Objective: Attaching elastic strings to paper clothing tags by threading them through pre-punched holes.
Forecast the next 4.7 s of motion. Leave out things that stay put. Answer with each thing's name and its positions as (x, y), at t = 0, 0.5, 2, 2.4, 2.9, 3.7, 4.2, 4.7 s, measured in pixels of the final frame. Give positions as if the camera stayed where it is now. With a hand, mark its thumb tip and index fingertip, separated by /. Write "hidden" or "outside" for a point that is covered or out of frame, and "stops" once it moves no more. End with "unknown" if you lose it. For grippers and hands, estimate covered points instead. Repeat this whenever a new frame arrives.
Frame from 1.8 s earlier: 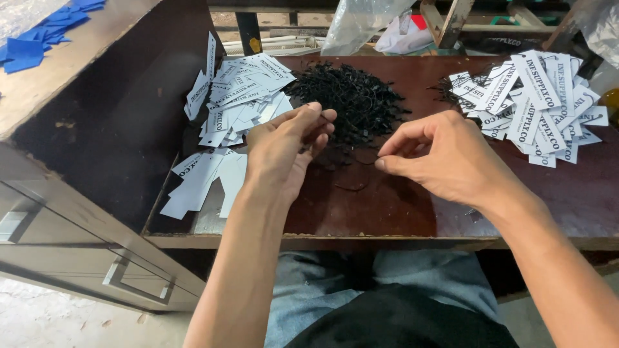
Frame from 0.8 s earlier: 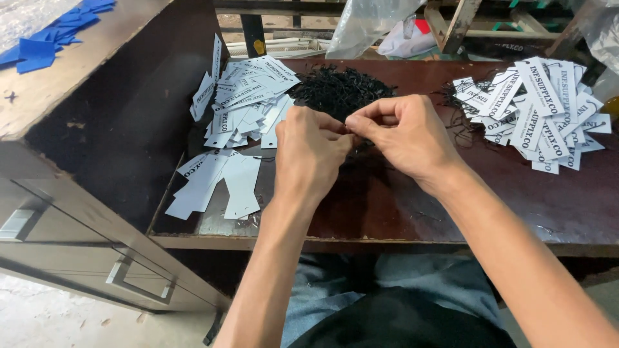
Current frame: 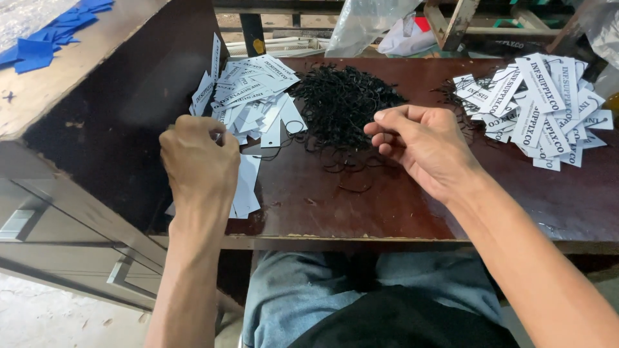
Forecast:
white printed clothing tag: hidden (261, 105) (370, 163) (368, 166) (370, 163) (315, 144) (299, 136) (327, 128)
black elastic string: (371, 133) (367, 130) (349, 122) (348, 123) (349, 123) (340, 109) (270, 130) (300, 137)
left hand: (223, 136)/(226, 128) (246, 125)/(248, 102) (350, 131)/(347, 118) (347, 131)/(348, 121) (348, 131)/(347, 122) (283, 113)/(283, 112) (265, 110)/(262, 112) (295, 115)/(290, 114)
right hand: (376, 116)/(374, 121) (366, 111)/(363, 123) (352, 119)/(341, 135) (347, 127)/(342, 130) (356, 120)/(354, 115) (404, 107)/(401, 105) (403, 120)/(404, 119) (367, 139)/(365, 143)

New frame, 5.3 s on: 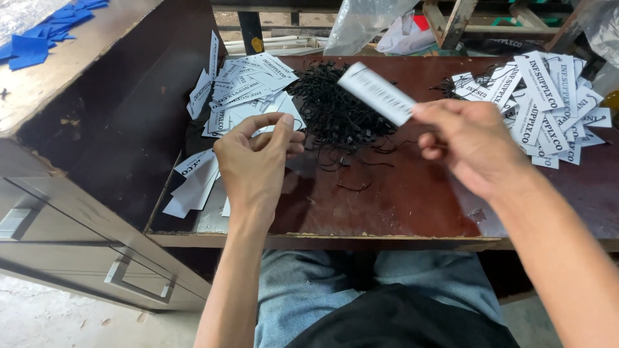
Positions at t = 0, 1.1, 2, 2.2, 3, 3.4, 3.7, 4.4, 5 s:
white printed clothing tag: (377, 94) hidden (529, 110) stops
black elastic string: hidden hidden hidden (347, 150) (331, 150) (322, 144) (344, 141) (365, 127) (356, 138)
left hand: (291, 116)/(292, 118) (303, 128)/(312, 138) (249, 133)/(238, 126) (245, 132)/(240, 128) (329, 122)/(337, 144) (315, 124)/(326, 135) (345, 143)/(353, 149) (250, 130)/(243, 125) (261, 132)/(241, 134)
right hand: (415, 116)/(406, 113) (513, 107)/(510, 98) (364, 148)/(364, 141) (353, 151)/(348, 140) (320, 139)/(329, 134) (319, 152)/(322, 147) (340, 116)/(332, 127) (369, 111)/(369, 116) (358, 124)/(359, 129)

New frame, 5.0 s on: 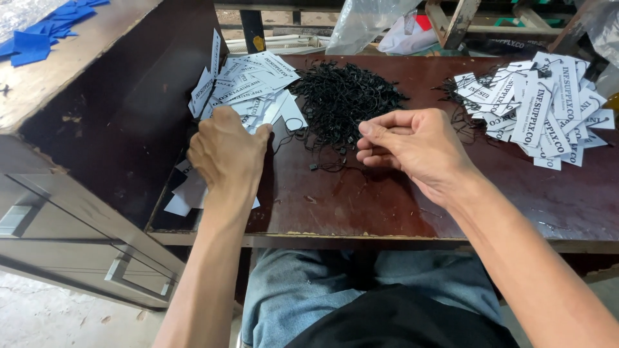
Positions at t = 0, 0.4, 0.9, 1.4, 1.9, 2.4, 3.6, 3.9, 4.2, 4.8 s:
white printed clothing tag: hidden hidden hidden hidden (241, 150) (298, 127) (324, 146) (327, 140) (331, 159) (330, 169)
left hand: (263, 132)/(243, 134) (256, 124)/(234, 126) (234, 129)/(239, 129) (242, 138)/(245, 131) (236, 134)/(246, 125) (277, 106)/(280, 116) (332, 157)/(333, 114) (341, 151)/(334, 126) (345, 151)/(346, 125) (353, 148)/(345, 133)
right hand: (361, 124)/(362, 129) (361, 130)/(359, 132) (362, 132)/(359, 134) (360, 135)/(358, 137) (362, 138)/(359, 140) (355, 133)/(358, 140) (355, 130)/(356, 135) (360, 128)/(354, 132) (347, 137)/(342, 140) (345, 142)/(340, 147)

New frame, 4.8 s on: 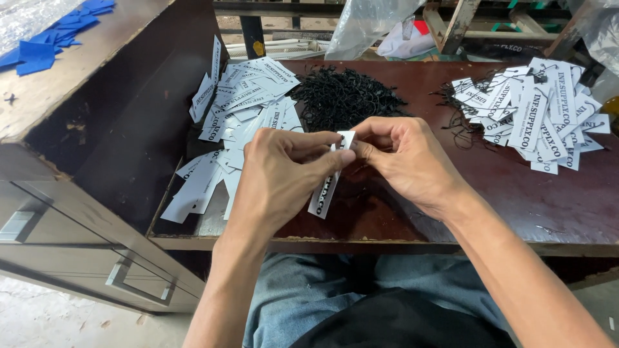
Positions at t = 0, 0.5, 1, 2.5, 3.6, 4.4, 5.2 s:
white printed clothing tag: (330, 174) (328, 181) (340, 185) (332, 155) (272, 121) (318, 133) (428, 84)
black elastic string: (351, 149) (351, 152) (336, 143) (330, 132) (239, 131) (292, 149) (403, 73)
left hand: (352, 153)/(344, 138) (348, 148)/(348, 142) (338, 143)/(341, 144) (302, 133)/(300, 139) (237, 120)/(234, 122) (277, 118)/(277, 123) (286, 123)/(286, 128)
right hand: (344, 147)/(340, 152) (339, 151)/(336, 153) (333, 155)/(330, 142) (359, 121)/(354, 129) (369, 140)/(364, 147) (355, 144)/(353, 153) (454, 117)/(445, 115)

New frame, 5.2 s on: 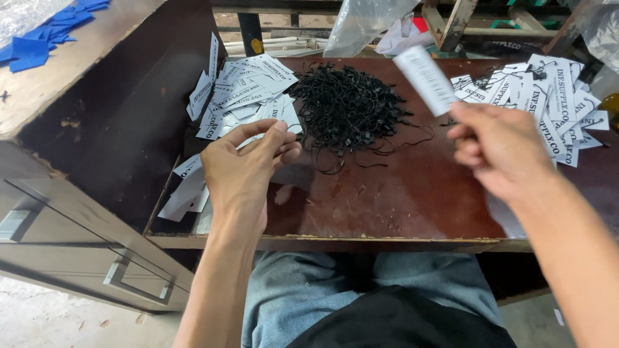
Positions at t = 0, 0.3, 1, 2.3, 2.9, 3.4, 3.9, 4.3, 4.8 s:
white printed clothing tag: (427, 81) (553, 65) (564, 83) (575, 77) stops
black elastic string: (401, 70) (451, 67) (555, 60) (563, 55) (563, 55) hidden hidden hidden hidden
black elastic string: hidden hidden hidden (361, 143) (365, 137) (374, 135) (371, 153) (361, 143) (373, 132)
left hand: (284, 120)/(284, 125) (284, 127)/(284, 130) (286, 130)/(289, 135) (298, 150)/(303, 150) (298, 151)/(303, 149) (330, 126)/(329, 134) (375, 132)/(377, 138) (362, 110)/(356, 111) (375, 142)/(384, 132)
right hand: (453, 114)/(444, 112) (563, 96)/(565, 93) (560, 99)/(562, 111) (368, 138)/(368, 138) (371, 130)/(373, 124) (377, 127)/(376, 122) (359, 152)/(361, 147) (363, 162)/(359, 158) (360, 96)/(349, 114)

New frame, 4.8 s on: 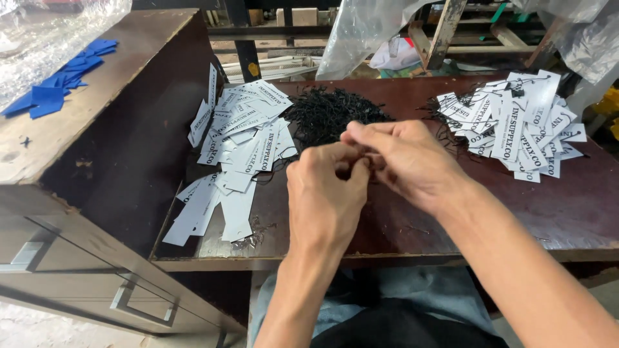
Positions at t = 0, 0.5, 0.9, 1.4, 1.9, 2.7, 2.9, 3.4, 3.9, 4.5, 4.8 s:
white printed clothing tag: hidden hidden hidden hidden hidden (311, 160) (322, 164) (332, 181) (333, 188) (335, 193) (336, 196)
black elastic string: (361, 155) (373, 146) (350, 180) (350, 182) (349, 182) (347, 185) (344, 185) (344, 175) (340, 167) (324, 160) (327, 158)
left hand: (362, 165)/(370, 155) (370, 192)/(372, 184) (280, 164)/(272, 152) (260, 160)/(259, 152) (251, 149)/(251, 138) (300, 177)/(296, 171) (323, 185)/(318, 183) (327, 161)/(311, 143) (329, 160)/(325, 148) (328, 163)/(326, 154) (327, 173)/(326, 156)
right hand: (348, 122)/(339, 137) (367, 91)/(358, 105) (345, 139)/(354, 138) (352, 145)/(354, 139) (352, 148)/(347, 141) (341, 148)/(337, 147) (337, 149)/(336, 145) (331, 158)/(333, 150) (325, 154)/(320, 154) (323, 157)/(316, 161) (332, 157)/(329, 166)

